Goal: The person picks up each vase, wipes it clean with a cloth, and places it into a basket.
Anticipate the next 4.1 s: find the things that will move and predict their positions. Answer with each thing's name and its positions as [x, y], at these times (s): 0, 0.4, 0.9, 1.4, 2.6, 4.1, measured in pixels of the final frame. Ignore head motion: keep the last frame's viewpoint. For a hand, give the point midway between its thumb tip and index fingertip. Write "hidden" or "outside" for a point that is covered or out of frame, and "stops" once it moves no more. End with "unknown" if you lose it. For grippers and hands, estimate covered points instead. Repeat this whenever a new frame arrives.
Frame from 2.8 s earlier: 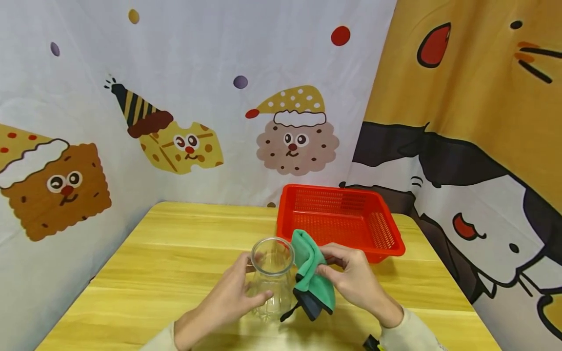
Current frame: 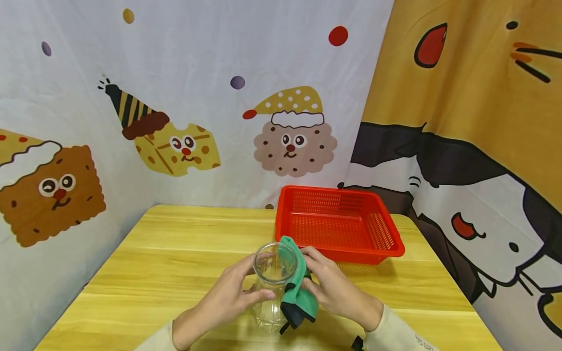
green and dark gray cloth: [298, 281] [298, 285] [297, 288] [297, 291] [299, 295] [301, 297]
right hand: [292, 274] [291, 277] [292, 281] [292, 284] [293, 297] [294, 303]

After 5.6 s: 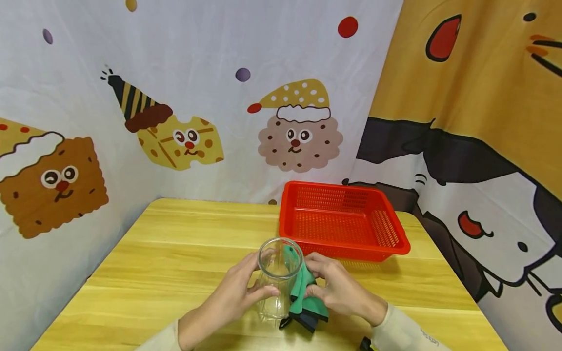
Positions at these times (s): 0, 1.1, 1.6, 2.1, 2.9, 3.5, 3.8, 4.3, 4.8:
green and dark gray cloth: [304, 290] [305, 283] [304, 279] [307, 274] [305, 274] [304, 276] [303, 278] [303, 281] [303, 285]
right hand: [296, 289] [297, 276] [298, 271] [301, 263] [299, 266] [298, 268] [297, 271] [298, 276] [298, 283]

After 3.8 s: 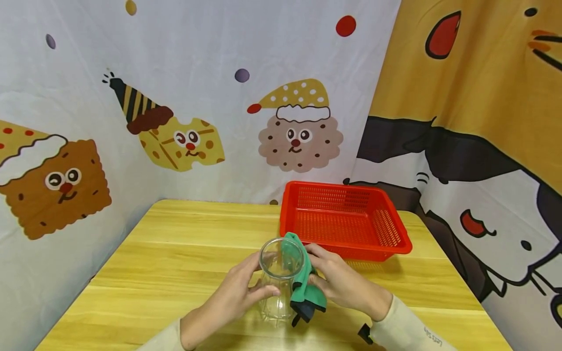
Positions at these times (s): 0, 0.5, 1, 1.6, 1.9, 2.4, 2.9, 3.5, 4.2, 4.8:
green and dark gray cloth: [303, 278] [303, 280] [303, 285] [304, 289] [304, 291] stops
right hand: [297, 271] [298, 276] [298, 283] [299, 292] [300, 295] [302, 295] [302, 295] [303, 294] [305, 296] [301, 292]

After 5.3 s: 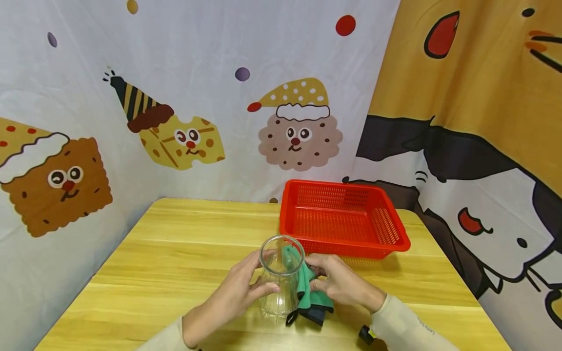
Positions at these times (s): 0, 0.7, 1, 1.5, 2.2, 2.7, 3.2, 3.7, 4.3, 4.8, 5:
green and dark gray cloth: [306, 288] [306, 284] [306, 284] [307, 282] [306, 276] stops
right hand: [300, 282] [301, 282] [301, 281] [299, 274] [299, 268] [299, 260] [301, 257] [303, 256] [301, 260] stops

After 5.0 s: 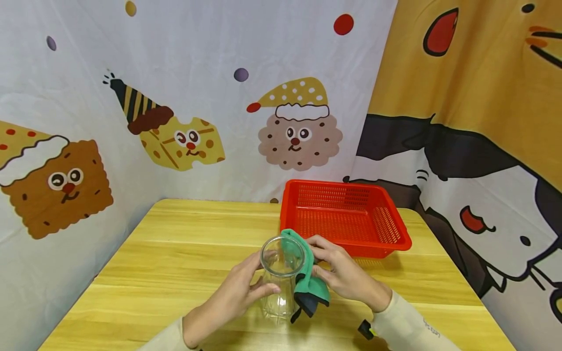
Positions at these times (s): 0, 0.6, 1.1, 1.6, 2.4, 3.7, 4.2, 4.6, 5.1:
green and dark gray cloth: [307, 274] [306, 275] [304, 277] [303, 279] [304, 282] [306, 286] stops
right hand: [300, 263] [299, 268] [298, 273] [298, 277] [299, 280] [304, 287] [307, 287] [309, 291] [305, 281]

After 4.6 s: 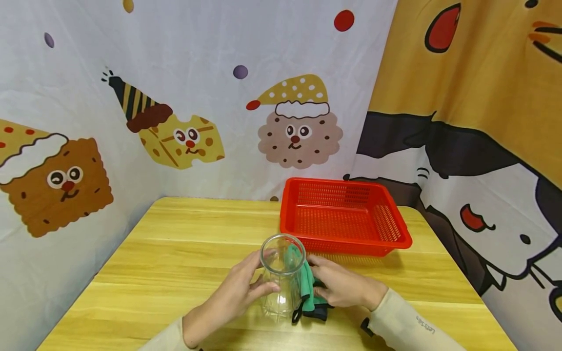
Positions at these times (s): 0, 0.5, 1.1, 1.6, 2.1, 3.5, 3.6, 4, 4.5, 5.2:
green and dark gray cloth: [306, 286] [308, 286] [307, 286] [307, 286] [307, 287] [308, 283] [308, 283] [309, 281] [310, 278] [310, 273]
right hand: [309, 289] [305, 279] [307, 287] [307, 286] [307, 285] [303, 276] [302, 275] [302, 273] [303, 267] [304, 262]

